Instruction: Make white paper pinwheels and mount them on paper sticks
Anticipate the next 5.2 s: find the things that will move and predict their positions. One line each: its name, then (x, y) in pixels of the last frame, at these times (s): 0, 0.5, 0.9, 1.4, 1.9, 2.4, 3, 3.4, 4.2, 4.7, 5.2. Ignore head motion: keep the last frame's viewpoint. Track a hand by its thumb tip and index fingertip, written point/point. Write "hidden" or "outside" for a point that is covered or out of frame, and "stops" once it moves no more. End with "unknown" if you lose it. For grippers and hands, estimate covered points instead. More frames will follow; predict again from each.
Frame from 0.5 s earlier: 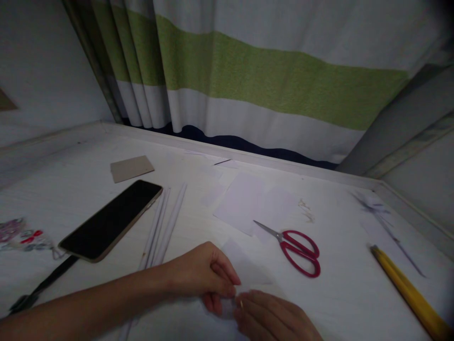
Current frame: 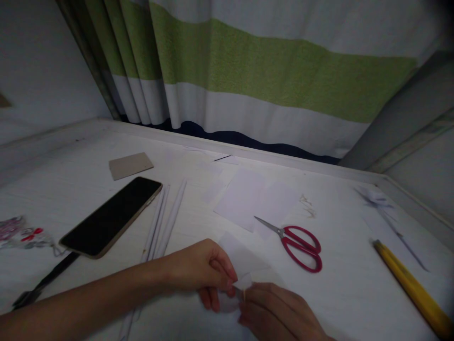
white paper pinwheel: (238, 294) (237, 293) (235, 292) (231, 294) (231, 294) (230, 296) (229, 297) (229, 295) (237, 296) (240, 294) (245, 299)
left hand: (234, 293)/(239, 287) (234, 292)/(237, 288) (226, 293)/(235, 286) (231, 285)/(233, 285) (234, 284)/(233, 288) (232, 285)/(233, 286) (226, 284)/(231, 290) (233, 284)/(234, 286) (233, 322)/(234, 300) (230, 336)/(232, 308) outside/(236, 328)

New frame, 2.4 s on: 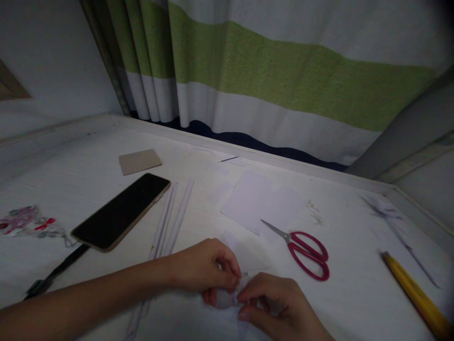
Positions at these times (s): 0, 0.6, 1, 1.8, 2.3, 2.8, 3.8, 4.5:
white paper pinwheel: (238, 298) (236, 300) (238, 297) (246, 299) (250, 297) (253, 302) (257, 304) (261, 306)
left hand: (240, 288)/(241, 288) (234, 286)/(239, 293) (242, 286)/(242, 289) (244, 326)/(243, 303) (241, 340)/(241, 311) outside/(246, 332) (242, 327)/(251, 306) (247, 336)/(255, 312)
right hand: (237, 313)/(236, 305) (233, 301)/(233, 303) (236, 310)/(248, 292) (246, 305)/(246, 291) (264, 287)/(265, 272) (255, 263)/(252, 255) (267, 287)/(255, 289) (260, 278)/(256, 279)

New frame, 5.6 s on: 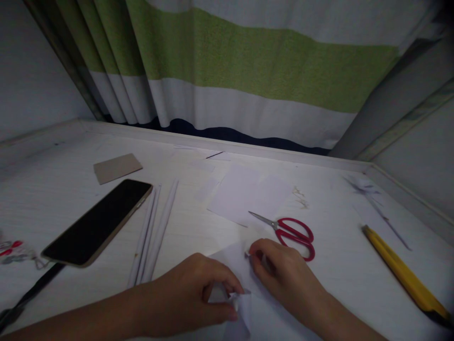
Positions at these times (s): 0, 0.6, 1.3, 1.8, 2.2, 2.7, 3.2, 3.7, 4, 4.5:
white paper pinwheel: (250, 295) (250, 294) (249, 292) (246, 291) (246, 288) (245, 285) (248, 282) (248, 289) (249, 291) (250, 300)
left hand: (235, 320)/(241, 296) (236, 319)/(241, 297) (235, 311)/(240, 291) (236, 302)/(240, 285) (242, 293)/(234, 271) (235, 275)/(238, 254) (243, 237)/(262, 237) (244, 241)/(250, 249) (244, 246)/(249, 251) (250, 285)/(257, 291)
right hand: (257, 260)/(250, 262) (252, 259)/(248, 262) (253, 261)/(244, 252) (250, 279)/(240, 253) (245, 304)/(242, 278) (258, 322)/(251, 297) (276, 335)/(261, 321) (279, 331)/(263, 320) (280, 327)/(262, 315) (280, 331)/(263, 316)

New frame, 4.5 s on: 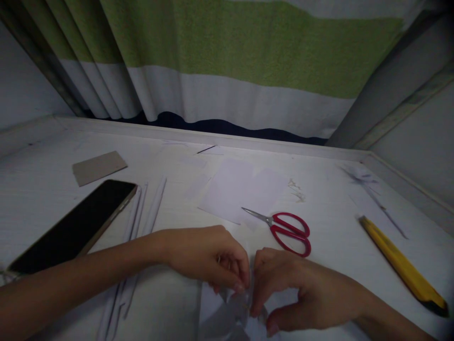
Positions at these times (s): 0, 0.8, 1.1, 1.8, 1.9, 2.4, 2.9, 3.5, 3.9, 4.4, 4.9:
white paper pinwheel: (240, 309) (246, 317) (246, 321) (247, 322) (247, 321) (247, 322) (245, 322) (244, 322) stops
left hand: (240, 293)/(248, 299) (229, 314)/(247, 316) (227, 301)/(240, 314) (237, 299)/(247, 323) (236, 299)/(247, 321) (236, 310)/(251, 323) (235, 299)/(247, 317) (233, 298)/(245, 317) (233, 299)/(247, 317) (235, 302)/(247, 315) (235, 301)/(251, 318)
right hand: outside/(253, 327) outside/(252, 325) outside/(255, 331) outside/(248, 323) outside/(248, 324) outside/(248, 319) outside/(248, 323) outside/(246, 323) outside/(246, 323) outside/(244, 322) outside/(240, 321)

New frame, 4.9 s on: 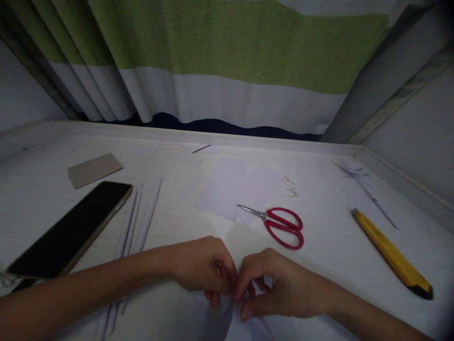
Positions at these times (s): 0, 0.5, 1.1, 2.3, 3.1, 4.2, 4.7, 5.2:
white paper pinwheel: (234, 311) (232, 312) (230, 325) (238, 298) (239, 282) (238, 288) (240, 283) (233, 258)
left hand: (229, 293)/(244, 307) (229, 294)/(242, 308) (232, 296)/(240, 307) (248, 268)/(233, 294) (237, 295)/(243, 264) (236, 291)/(259, 257) (235, 301)/(257, 260) (211, 229)/(212, 208)
right hand: (242, 331)/(233, 310) (241, 337)/(232, 310) (239, 328)/(233, 311) (238, 306)/(237, 277) (244, 296)/(247, 268) (244, 298)/(243, 273) (247, 289)/(245, 265) (253, 272)/(255, 251)

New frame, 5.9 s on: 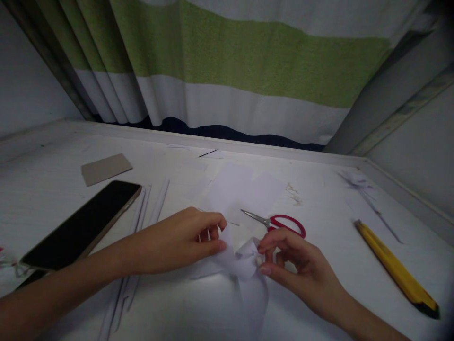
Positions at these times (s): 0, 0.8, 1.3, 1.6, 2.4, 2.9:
white paper pinwheel: (240, 263) (249, 253) (252, 260) (261, 280) (247, 300) (248, 305)
left hand: (228, 244)/(225, 244) (200, 263)/(227, 228) (216, 261)/(234, 259) (222, 279)/(244, 289) (214, 315)/(214, 315) (228, 322)/(227, 332)
right hand: (259, 270)/(260, 252) (280, 238)/(277, 230) (278, 241)/(274, 233) (276, 251)/(271, 240) (265, 293)/(252, 290) (262, 295)/(251, 300)

